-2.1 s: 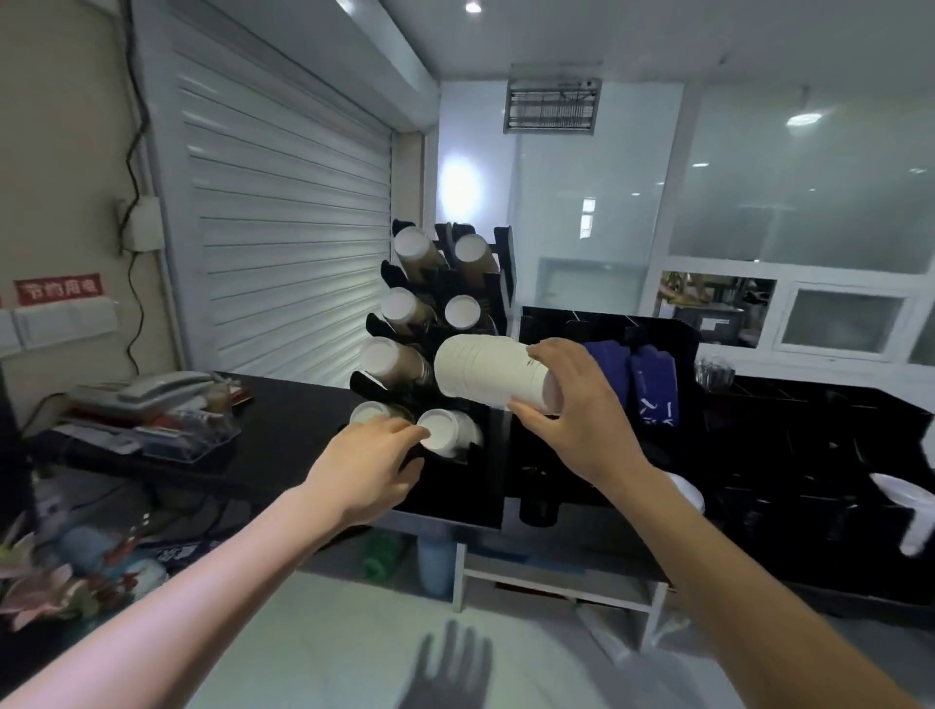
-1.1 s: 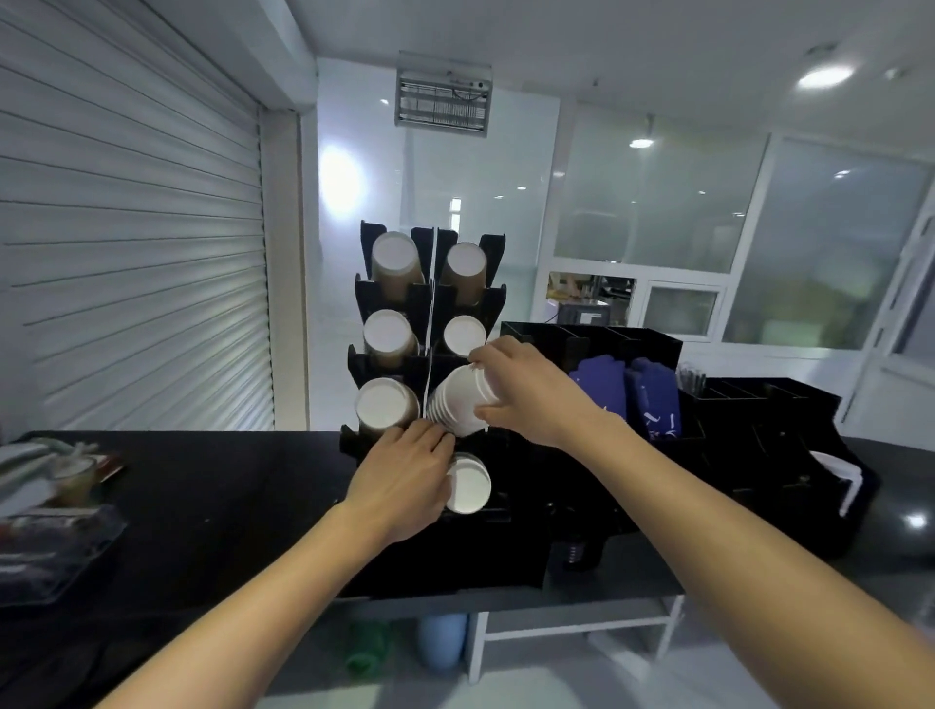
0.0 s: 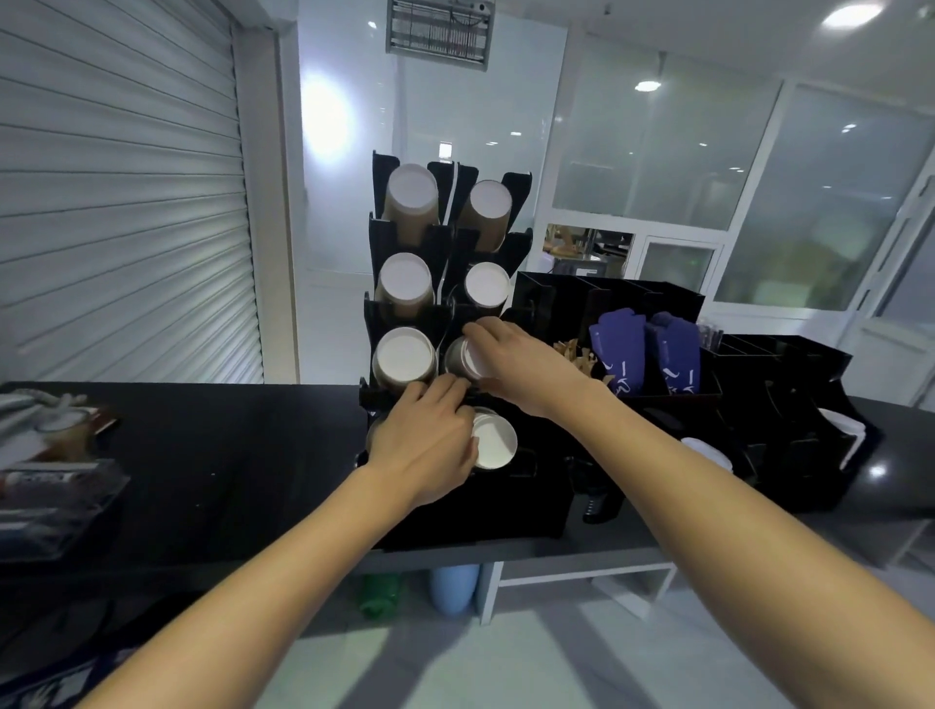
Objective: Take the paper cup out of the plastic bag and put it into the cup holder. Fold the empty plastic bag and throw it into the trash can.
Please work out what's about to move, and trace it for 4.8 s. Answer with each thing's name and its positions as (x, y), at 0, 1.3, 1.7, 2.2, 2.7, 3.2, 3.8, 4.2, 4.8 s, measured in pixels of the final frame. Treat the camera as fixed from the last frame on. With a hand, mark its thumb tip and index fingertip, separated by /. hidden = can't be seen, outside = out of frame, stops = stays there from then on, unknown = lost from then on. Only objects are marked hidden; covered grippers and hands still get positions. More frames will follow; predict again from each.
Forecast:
left hand: (476, 437)/(458, 421) outside outside outside outside outside outside outside outside
right hand: (485, 388)/(470, 329) outside outside outside outside outside outside outside outside

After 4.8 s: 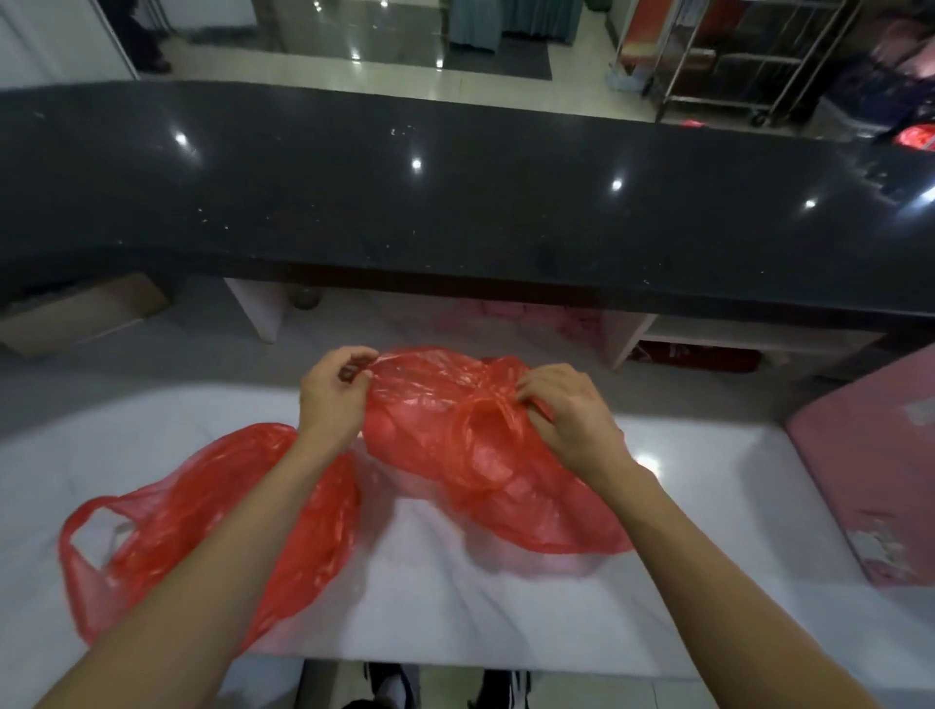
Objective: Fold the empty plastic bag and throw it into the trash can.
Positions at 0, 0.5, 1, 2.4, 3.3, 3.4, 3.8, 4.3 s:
red plastic bag: (489, 453) (496, 453) (599, 478) (561, 485) (574, 526) (572, 527) (559, 522) (548, 530)
left hand: (364, 374)/(376, 357) (369, 446)/(379, 424) (495, 542)/(492, 522) (443, 487)/(461, 451) (482, 467)/(495, 455) (478, 462)/(484, 449) (484, 461)/(480, 434) (549, 536)/(527, 482)
right hand: (533, 409)/(520, 401) (622, 459)/(595, 452) (577, 530)/(571, 474) (622, 577)/(619, 519) (567, 481)/(554, 448) (572, 486)/(563, 450) (607, 496)/(594, 460) (565, 466)/(557, 419)

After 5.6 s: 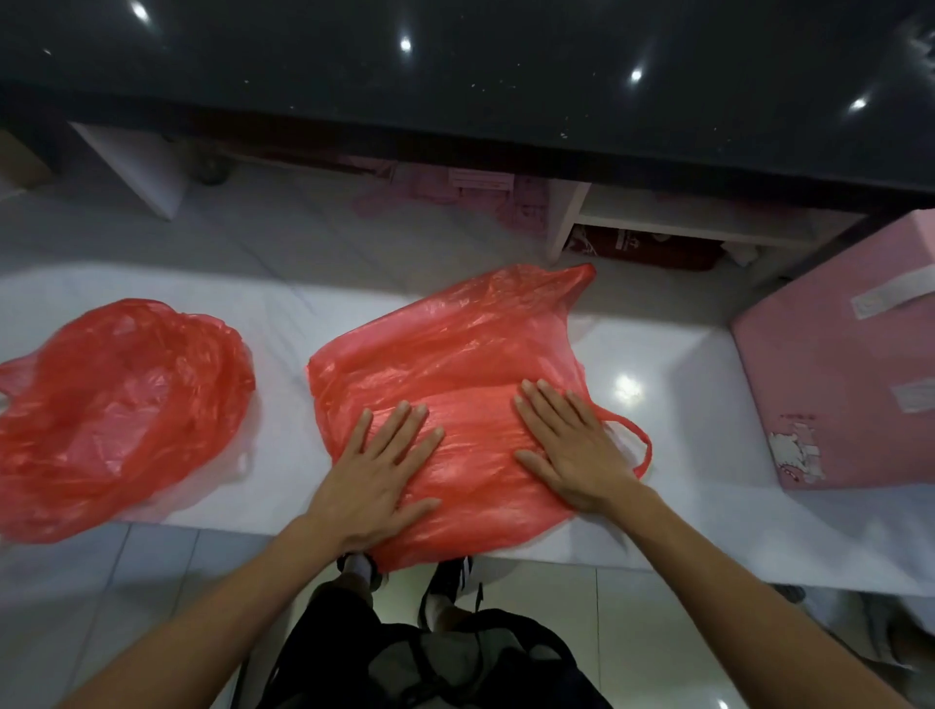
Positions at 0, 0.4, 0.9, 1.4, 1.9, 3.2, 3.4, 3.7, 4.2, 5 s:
red plastic bag: (456, 414) (461, 417) (456, 393) (448, 371) (420, 387) (425, 397) (421, 396) (420, 403) (474, 389) (475, 382)
left hand: (437, 496)/(435, 426) (439, 503)/(435, 424) (380, 496)/(382, 424) (361, 430)/(367, 456) (301, 442)/(289, 405) (409, 429)/(377, 371) (390, 416)/(375, 372) (336, 411)/(362, 401) (367, 437)/(410, 376) (425, 391)/(418, 414)
right hand: (520, 449)/(521, 395) (523, 516)/(516, 446) (553, 431)/(524, 423) (483, 342)/(488, 343) (408, 337)/(407, 321) (437, 417)/(432, 378) (425, 483)/(426, 436) (446, 446)/(437, 435) (522, 415)/(506, 422) (537, 443)/(529, 436)

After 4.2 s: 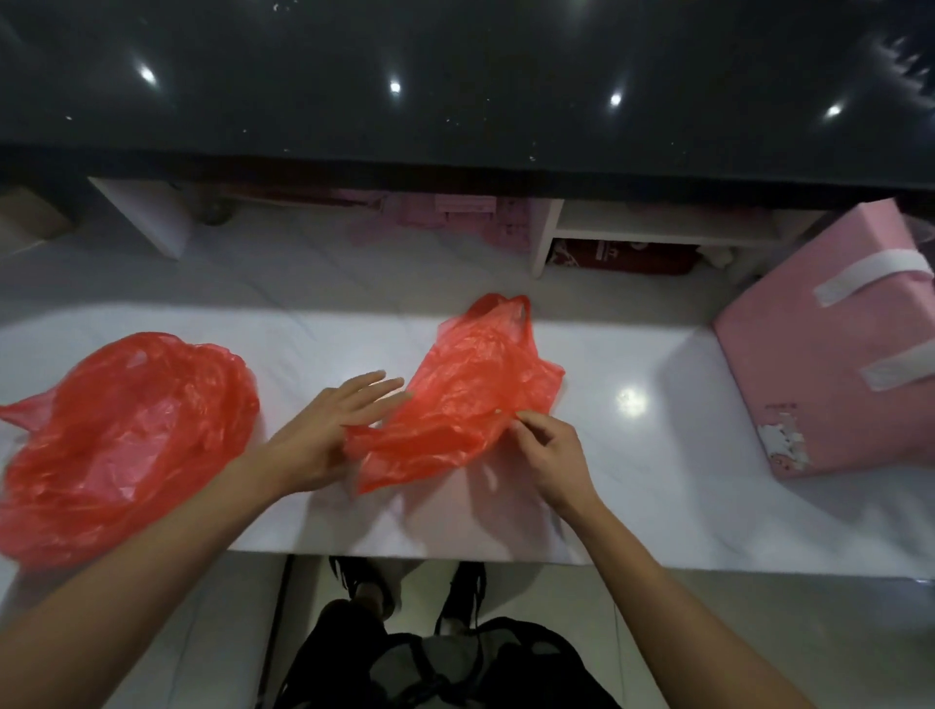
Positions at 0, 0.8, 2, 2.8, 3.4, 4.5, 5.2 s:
red plastic bag: (465, 398) (466, 390) (464, 408) (469, 409) (472, 416) (465, 400) (447, 349)
left hand: (365, 450)/(403, 389) (417, 401)/(412, 424) (449, 431)/(443, 385) (422, 444)/(419, 439) (457, 438)/(467, 399) (463, 421)/(458, 374) (426, 384)/(430, 342)
right hand: (512, 420)/(498, 427) (529, 446)/(521, 440) (478, 430)/(479, 385) (535, 402)/(528, 415) (509, 381)/(520, 401) (483, 411)/(491, 367) (469, 363)/(465, 328)

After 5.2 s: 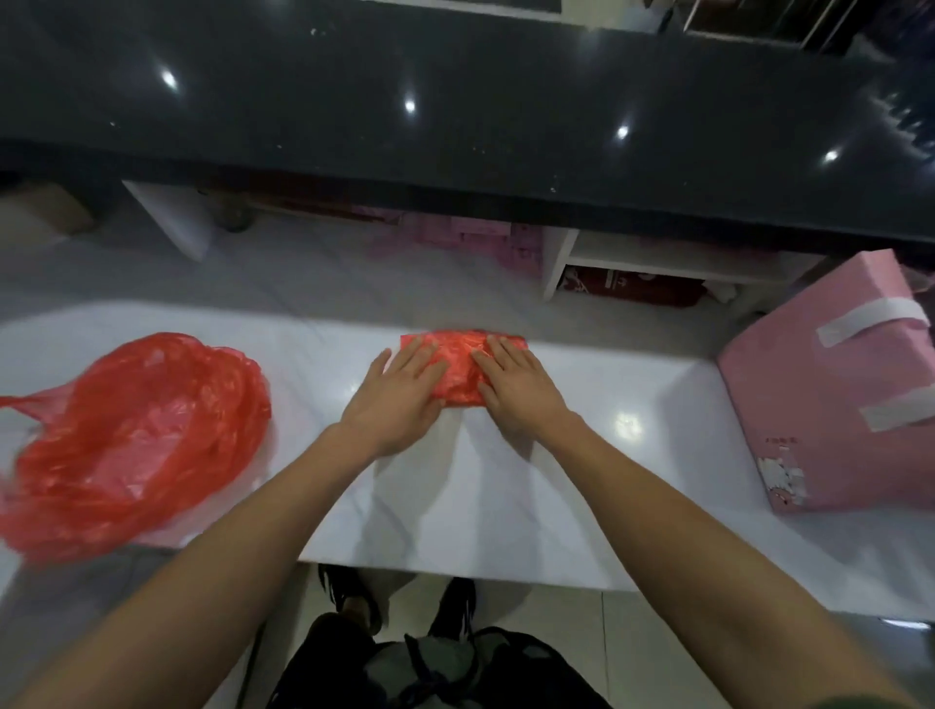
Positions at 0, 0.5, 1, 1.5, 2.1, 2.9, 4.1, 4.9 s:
red plastic bag: (462, 367) (456, 351) (434, 391) stops
red plastic bag: (139, 439) (139, 439) (139, 439) (128, 451) (105, 407) (206, 387) (159, 399) (88, 463)
left hand: (439, 399)/(444, 359) (359, 380)/(363, 345) (63, 406)/(77, 375) outside (85, 389)/(97, 349) (68, 327)/(85, 311) outside outside
right hand: (481, 381)/(478, 347) (426, 358)/(412, 323) (216, 386)/(206, 350) (200, 399)/(187, 371) (168, 374)/(151, 337) (294, 345)/(328, 320) (121, 346)/(124, 304) (136, 473)/(176, 421)

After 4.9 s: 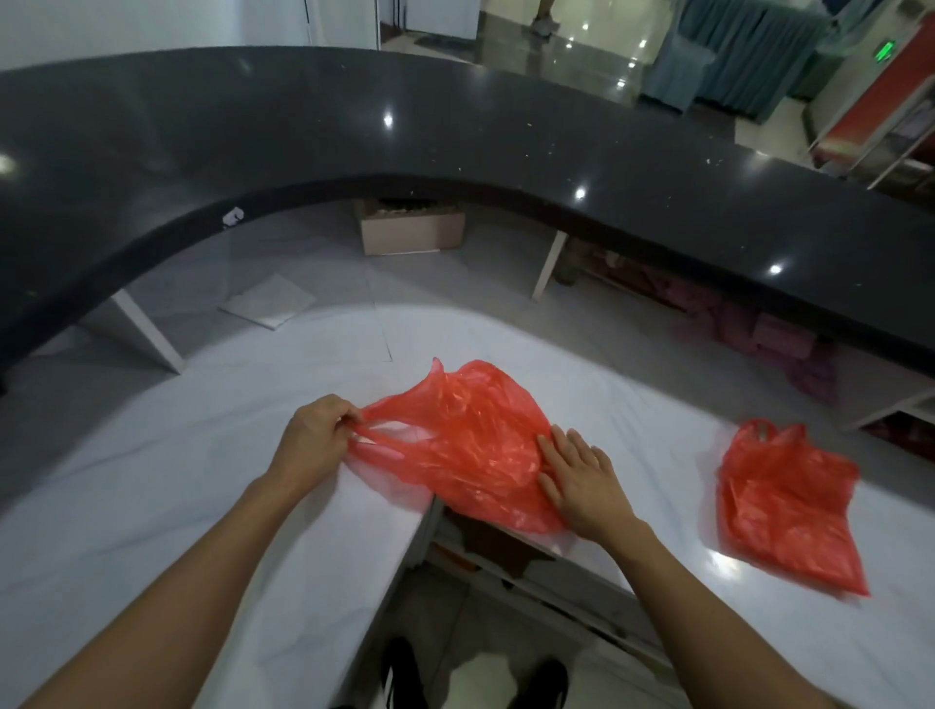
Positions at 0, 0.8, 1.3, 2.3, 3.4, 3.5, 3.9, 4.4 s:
red plastic bag: (465, 443) (443, 442) (426, 451) (586, 440) (577, 443) (565, 448) (560, 453) (560, 427)
left hand: (336, 434)/(361, 425) (477, 433)/(476, 394) (444, 445)/(430, 403) (606, 444)/(590, 408) (566, 398)/(570, 368) (563, 391)/(555, 357) (540, 392)/(527, 351) (549, 369)/(539, 334)
right hand: (541, 471)/(544, 433) (502, 459)/(505, 422) (501, 491)/(501, 453) (646, 432)/(647, 401) (619, 394)/(622, 357) (597, 406)/(596, 371) (617, 396)/(616, 374) (621, 403)/(624, 371)

